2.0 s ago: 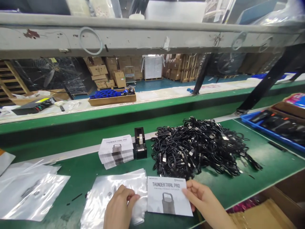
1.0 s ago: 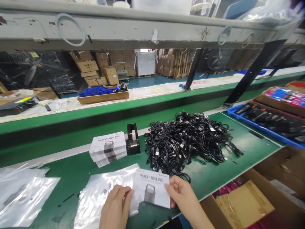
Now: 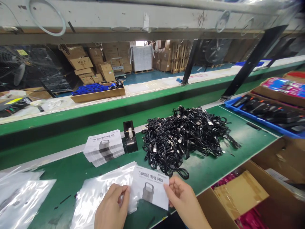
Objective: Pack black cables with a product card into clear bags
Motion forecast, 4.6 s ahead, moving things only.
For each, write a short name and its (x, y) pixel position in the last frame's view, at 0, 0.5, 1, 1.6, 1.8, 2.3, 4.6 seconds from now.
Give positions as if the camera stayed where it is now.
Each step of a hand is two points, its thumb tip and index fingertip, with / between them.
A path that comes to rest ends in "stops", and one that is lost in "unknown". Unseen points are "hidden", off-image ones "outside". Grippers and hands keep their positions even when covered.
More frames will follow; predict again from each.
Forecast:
Thunder Trail Pro product card: (150, 187) (110, 189) (104, 196) (104, 197) (104, 201) (103, 201) (110, 192)
clear plastic bag: (105, 196) (109, 187) (108, 188) (106, 193) (107, 195) (105, 196) (107, 193)
coiled black cable: hidden hidden (163, 166) (131, 185) (135, 181) (113, 195) (103, 200)
right hand: (162, 184)/(165, 192) (130, 190)/(130, 191) (163, 165)/(162, 164) (138, 173)/(144, 168) (139, 174)/(142, 170) (128, 201)/(125, 206) (114, 171)/(106, 176)

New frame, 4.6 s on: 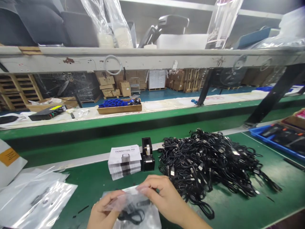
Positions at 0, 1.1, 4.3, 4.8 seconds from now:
Thunder Trail Pro product card: (137, 209) (147, 201) hidden hidden
clear plastic bag: (135, 209) (143, 206) hidden hidden
coiled black cable: (131, 216) (145, 212) hidden hidden
left hand: (127, 195)/(126, 195) (126, 186)/(128, 179) unknown
right hand: (141, 187)/(135, 191) (147, 183)/(148, 190) (134, 156)/(133, 156) (132, 166)/(131, 156)

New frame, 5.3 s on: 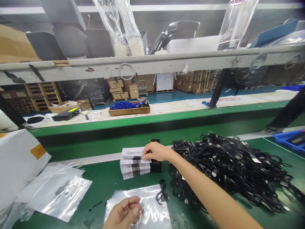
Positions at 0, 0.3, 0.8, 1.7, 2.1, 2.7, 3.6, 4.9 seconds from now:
coiled black cable: (163, 193) (163, 193) (163, 193) (161, 193) hidden hidden hidden (173, 190)
Thunder Trail Pro product card: (135, 155) (133, 164) (135, 161) (133, 195) (151, 196) (178, 198) (186, 214) (137, 214)
right hand: (143, 159)/(143, 159) (143, 167)/(144, 168) (140, 171)/(140, 161) (156, 187)/(151, 176) (168, 195)/(165, 195) (192, 197)/(195, 207) (202, 218)/(205, 227) (160, 208)/(159, 212)

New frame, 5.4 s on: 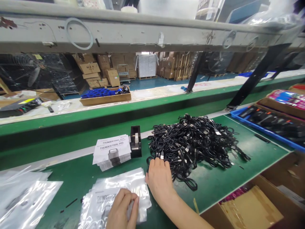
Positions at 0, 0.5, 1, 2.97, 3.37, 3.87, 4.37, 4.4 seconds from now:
coiled black cable: (150, 162) (148, 171) (148, 171) (122, 217) (135, 204) (132, 205) (137, 205) (137, 205)
Thunder Trail Pro product card: (112, 205) (112, 204) (112, 207) (126, 206) (140, 197) (137, 197) (140, 199) (140, 199)
clear plastic bag: (116, 198) (115, 201) (117, 202) (117, 213) (133, 202) (129, 201) (135, 200) (136, 200)
left hand: (138, 199)/(138, 203) (137, 198)/(138, 202) (138, 197)/(139, 202) (105, 192)/(115, 186) (116, 187)/(121, 185) (114, 188)/(119, 181) (130, 187)/(128, 178) (129, 187)/(127, 177)
right hand: (151, 169)/(151, 168) (153, 174)/(149, 172) (158, 177)/(150, 170) (137, 208)/(134, 171) (137, 177)/(133, 174) (146, 174)/(136, 179) (147, 172)/(139, 165) (146, 174)/(139, 164)

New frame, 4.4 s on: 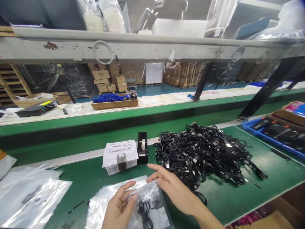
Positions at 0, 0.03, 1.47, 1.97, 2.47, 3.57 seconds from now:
coiled black cable: (144, 213) (144, 213) (146, 216) hidden hidden (133, 208)
Thunder Trail Pro product card: (148, 207) (148, 207) (151, 209) hidden hidden (135, 210)
clear plastic bag: (145, 207) (145, 207) (147, 210) hidden hidden (134, 210)
right hand: (156, 180)/(147, 171) (155, 181)/(147, 170) (163, 184)/(154, 189) (140, 149)/(142, 155) (147, 155)/(149, 162) (135, 197)/(141, 210)

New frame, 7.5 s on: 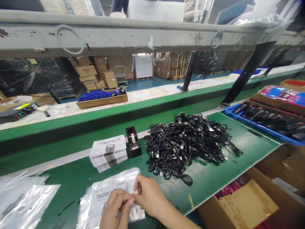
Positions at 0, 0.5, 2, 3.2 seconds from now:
Thunder Trail Pro product card: (106, 200) (107, 202) (90, 221) (123, 202)
clear plastic bag: (110, 198) (113, 197) outside (109, 205)
coiled black cable: hidden (151, 161) (110, 205) (120, 211)
left hand: (131, 199)/(133, 205) (133, 195)/(134, 201) (69, 192)/(87, 173) (96, 184)/(108, 173)
right hand: (135, 196)/(136, 190) (156, 155)/(154, 158) (72, 215)/(81, 207) (139, 172)/(127, 178)

